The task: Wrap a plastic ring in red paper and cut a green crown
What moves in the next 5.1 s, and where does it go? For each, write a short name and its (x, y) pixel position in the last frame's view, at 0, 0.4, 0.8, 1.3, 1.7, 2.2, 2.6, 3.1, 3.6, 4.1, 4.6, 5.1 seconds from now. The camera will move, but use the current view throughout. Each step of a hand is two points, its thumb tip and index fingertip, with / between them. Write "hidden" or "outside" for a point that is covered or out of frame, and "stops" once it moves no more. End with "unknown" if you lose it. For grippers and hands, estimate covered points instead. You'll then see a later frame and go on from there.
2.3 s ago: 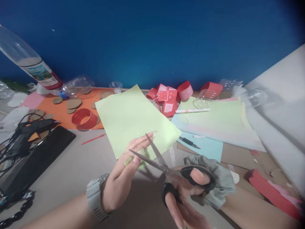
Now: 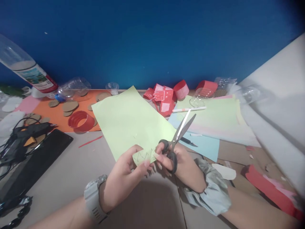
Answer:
black-handled scissors: (173, 143) (170, 144) (150, 162) (151, 164) (153, 165) (151, 165) (150, 164) (150, 164) (150, 164) (152, 164) (151, 159) (149, 164)
small green paper piece with crown drawing: (145, 156) (147, 161) (131, 154) (132, 161) (134, 160) (134, 160) (133, 160) (133, 161) (133, 161) (133, 160) (133, 153) (128, 158)
left hand: (151, 158)/(148, 162) (152, 161)/(149, 173) (137, 149)/(138, 164) (141, 157)/(139, 174) (142, 157)/(141, 175) (142, 156)/(141, 174) (142, 157)/(141, 175) (137, 154)/(140, 176) (137, 154)/(139, 176) (138, 154)/(138, 170) (142, 155)/(142, 173) (137, 152)/(139, 169)
right hand: (152, 158)/(158, 157) (154, 160)/(157, 164) (162, 178)/(146, 180) (158, 187)/(148, 190) (160, 189)/(149, 189) (156, 191)/(151, 190) (161, 184)/(152, 189) (157, 186)/(151, 189) (158, 186)/(156, 190) (160, 182)/(158, 188) (155, 180)/(152, 183) (152, 185)/(151, 188)

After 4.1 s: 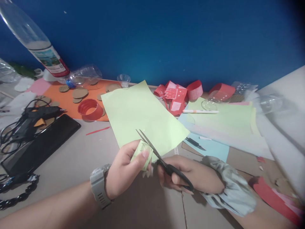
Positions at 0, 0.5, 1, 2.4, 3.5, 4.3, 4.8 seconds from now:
small green paper piece with crown drawing: (142, 154) (144, 146) (138, 151) stops
left hand: (149, 148)/(147, 165) (153, 150)/(152, 168) (149, 146)/(148, 164) (147, 147)/(146, 164) stops
right hand: (171, 179)/(164, 185) (167, 176)/(158, 179) (163, 181)/(157, 184) (163, 179)/(162, 182) (169, 178)/(164, 185) stops

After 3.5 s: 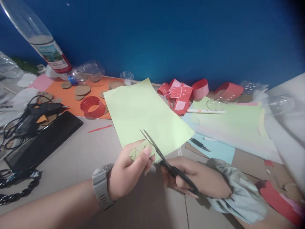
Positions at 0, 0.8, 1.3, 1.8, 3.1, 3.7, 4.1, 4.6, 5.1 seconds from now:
right hand: (174, 179)/(167, 186) (174, 177)/(167, 187) (174, 178)/(165, 186) (172, 179)/(166, 186) (168, 182)/(169, 184) (168, 181)/(172, 185) stops

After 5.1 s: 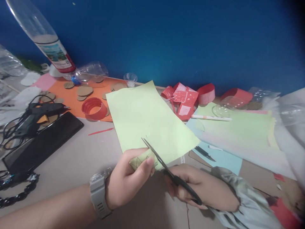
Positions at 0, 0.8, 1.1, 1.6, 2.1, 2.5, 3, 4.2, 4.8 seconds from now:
small green paper piece with crown drawing: (143, 160) (144, 156) (144, 154) (142, 156) (143, 155) (143, 154) (147, 156) (142, 155) (140, 148)
left hand: (154, 155)/(145, 178) (156, 154)/(150, 173) (151, 149)/(148, 172) (150, 150)/(148, 171) (150, 150)/(149, 171) (151, 150)/(151, 171) (161, 163)/(160, 180) (150, 154)/(146, 182) (139, 145)/(147, 172)

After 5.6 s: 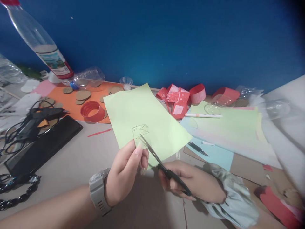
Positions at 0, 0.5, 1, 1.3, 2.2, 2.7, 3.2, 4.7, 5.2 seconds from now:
small green paper piece with crown drawing: (141, 137) (145, 137) (145, 137) (145, 137) (146, 134) (147, 135) (148, 134) stops

